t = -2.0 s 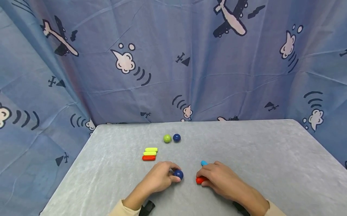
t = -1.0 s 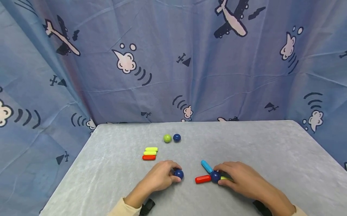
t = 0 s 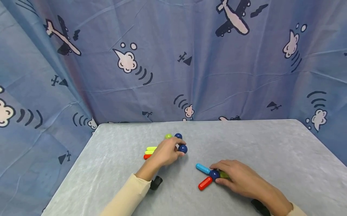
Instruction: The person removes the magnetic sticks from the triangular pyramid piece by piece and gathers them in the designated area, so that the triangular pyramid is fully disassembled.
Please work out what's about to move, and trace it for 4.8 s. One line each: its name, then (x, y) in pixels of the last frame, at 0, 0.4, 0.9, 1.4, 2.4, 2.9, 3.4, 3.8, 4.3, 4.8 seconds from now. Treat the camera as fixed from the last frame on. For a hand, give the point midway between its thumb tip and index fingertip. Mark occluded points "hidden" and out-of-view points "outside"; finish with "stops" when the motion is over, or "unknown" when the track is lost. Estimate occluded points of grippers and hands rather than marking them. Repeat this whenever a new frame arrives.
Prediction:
dark blue magnetic ball: (183, 149) (186, 139) (186, 135) (187, 138) stops
dark blue magnetic ball: (215, 175) (215, 176) (215, 176) (215, 175) (215, 175) (212, 175) (200, 172) (195, 172) stops
red magnetic stick: (205, 184) (205, 183) (205, 183) (205, 183) (205, 183) (202, 183) (189, 178) (184, 176) stops
light blue magnetic stick: (203, 169) (203, 169) (203, 168) (203, 169) (203, 168) (200, 169) (190, 165) (186, 164) stops
yellow magnetic stick: (224, 175) (224, 175) (223, 175) (224, 175) (224, 175) (220, 175) (207, 172) (202, 172) stops
left hand: (191, 149) (194, 138) (194, 134) (194, 138) (193, 138) (187, 152) (191, 173) (192, 177) (190, 177) (189, 176)
right hand: (218, 175) (217, 175) (217, 176) (217, 176) (217, 176) (214, 176) (204, 172) (199, 172) stops

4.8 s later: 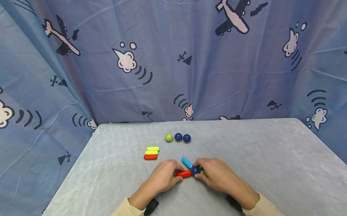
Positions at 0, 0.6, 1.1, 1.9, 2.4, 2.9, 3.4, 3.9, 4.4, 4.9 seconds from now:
red magnetic stick: (184, 174) (184, 174) (184, 174) (182, 176) (181, 175) (172, 170) (158, 161) (149, 160) stops
left hand: (190, 176) (190, 175) (189, 175) (187, 177) (185, 176) (177, 171) (164, 163) (155, 162) stops

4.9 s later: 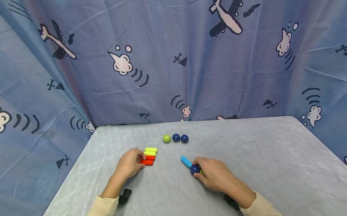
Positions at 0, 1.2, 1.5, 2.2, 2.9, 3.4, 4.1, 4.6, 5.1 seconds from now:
dark blue magnetic ball: (195, 170) (196, 173) (194, 177) (190, 180) (190, 180) (194, 177) stops
light blue magnetic stick: (187, 162) (184, 171) (180, 177) (177, 181) (177, 182) (174, 183) (170, 179) (152, 166) (146, 167)
yellow magnetic stick: (201, 172) (203, 170) (200, 173) (196, 176) (196, 175) (195, 169) (194, 162) (191, 163) (188, 165)
left hand: (151, 163) (165, 165) (180, 177) (183, 182) (183, 184) (179, 184) (176, 180) (158, 169) (150, 168)
right hand: (199, 170) (199, 173) (196, 177) (193, 179) (193, 180) (197, 177) stops

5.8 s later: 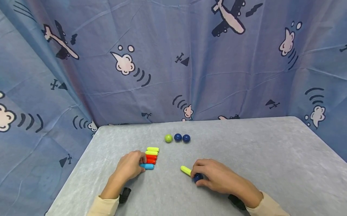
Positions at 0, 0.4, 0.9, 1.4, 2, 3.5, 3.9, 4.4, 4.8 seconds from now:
yellow magnetic stick: (187, 171) (187, 171) (187, 171) (187, 171) (182, 180) (182, 181) (182, 181) (182, 182) (178, 181)
left hand: (151, 168) (151, 167) (151, 167) (166, 169) (186, 182) (186, 183) (186, 183) (186, 183) (182, 181)

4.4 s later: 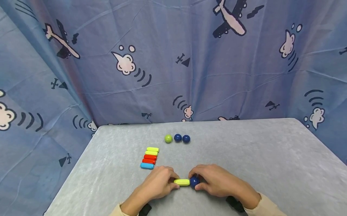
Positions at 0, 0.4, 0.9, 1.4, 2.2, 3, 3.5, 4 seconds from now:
dark blue magnetic ball: (195, 182) (198, 181) (198, 181) (198, 181) (198, 181) (198, 181) (198, 177) (197, 162)
yellow magnetic stick: (182, 182) (178, 182) (176, 181) (156, 173) (144, 172) stops
left hand: (185, 183) (182, 182) (180, 182) (161, 175) (147, 174) unknown
right hand: (196, 183) (200, 181) (200, 181) (200, 181) (201, 182) (200, 182) (200, 178) (200, 162)

